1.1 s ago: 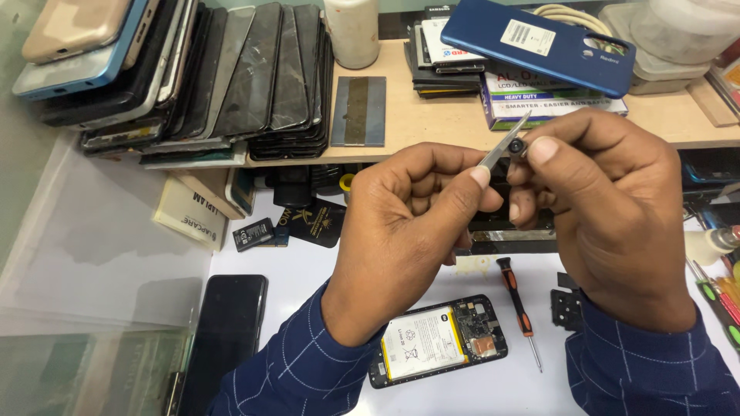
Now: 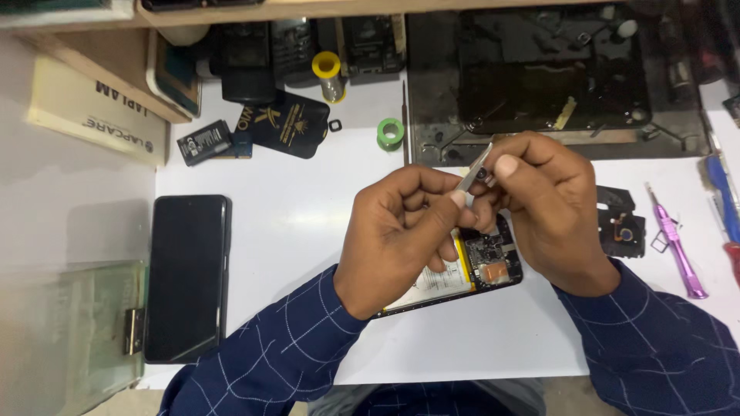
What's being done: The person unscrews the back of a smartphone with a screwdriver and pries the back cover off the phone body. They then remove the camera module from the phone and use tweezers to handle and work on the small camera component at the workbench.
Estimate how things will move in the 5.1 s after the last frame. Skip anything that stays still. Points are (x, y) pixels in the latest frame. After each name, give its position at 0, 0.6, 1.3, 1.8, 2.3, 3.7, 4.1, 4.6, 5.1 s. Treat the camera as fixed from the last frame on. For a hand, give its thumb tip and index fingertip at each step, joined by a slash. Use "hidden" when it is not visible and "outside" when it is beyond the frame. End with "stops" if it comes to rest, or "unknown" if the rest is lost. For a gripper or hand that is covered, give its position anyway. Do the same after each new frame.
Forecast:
metal tweezers: (466, 185) (461, 194) (461, 197) (458, 195) (458, 195) (439, 210) (441, 211) (456, 211) (472, 216)
small phone camera module: (486, 176) (478, 185) (485, 178) (483, 176) (482, 176) (464, 192) (467, 194) (481, 194) (499, 202)
blue cleaning brush: (725, 199) (725, 199) (725, 199) (725, 199) (725, 199) (725, 199) (725, 199) outside outside
left hand: (456, 196)/(465, 193) (452, 210)/(458, 206) (452, 211)/(458, 207) (449, 207)/(457, 204) (447, 207)/(456, 205) (430, 220)/(440, 217) (433, 223)/(442, 220) (444, 222)/(454, 218) (462, 228)/(466, 227)
right hand: (508, 161)/(488, 171) (499, 186)/(491, 190) (505, 177)/(498, 188) (529, 156)/(510, 181) (595, 134)/(633, 179) outside outside (725, 214)/outside (721, 244)/(726, 234)

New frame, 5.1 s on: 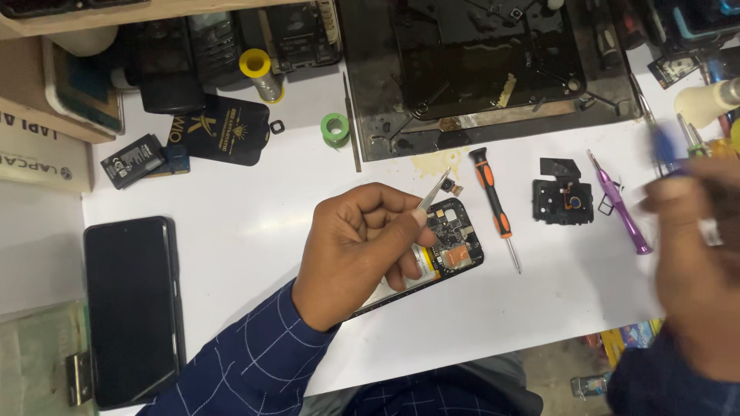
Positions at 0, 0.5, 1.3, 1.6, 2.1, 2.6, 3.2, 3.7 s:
metal tweezers: (425, 203) (435, 208) (432, 207) (432, 208) (432, 206) (431, 207) (443, 215) (423, 196)
small phone camera module: (450, 186) (452, 188) (455, 191) (455, 191) (455, 190) (456, 189) (469, 200) (495, 195)
blue cleaning brush: (682, 171) (486, 209) (498, 210) (488, 209) (490, 210) (503, 200) (538, 247) (568, 249)
left hand: (417, 217)/(422, 215) (429, 222)/(432, 220) (427, 221)/(431, 219) (427, 221)/(431, 219) (427, 221)/(431, 220) (426, 219)/(431, 219) (430, 231)/(439, 223) (414, 212)/(418, 207)
right hand: (653, 201)/(657, 191) (485, 207)/(491, 193) (495, 210)/(500, 192) (485, 210)/(489, 192) (488, 211)/(492, 193) (499, 200)/(507, 184) (468, 219)/(485, 183) (494, 205)/(509, 189)

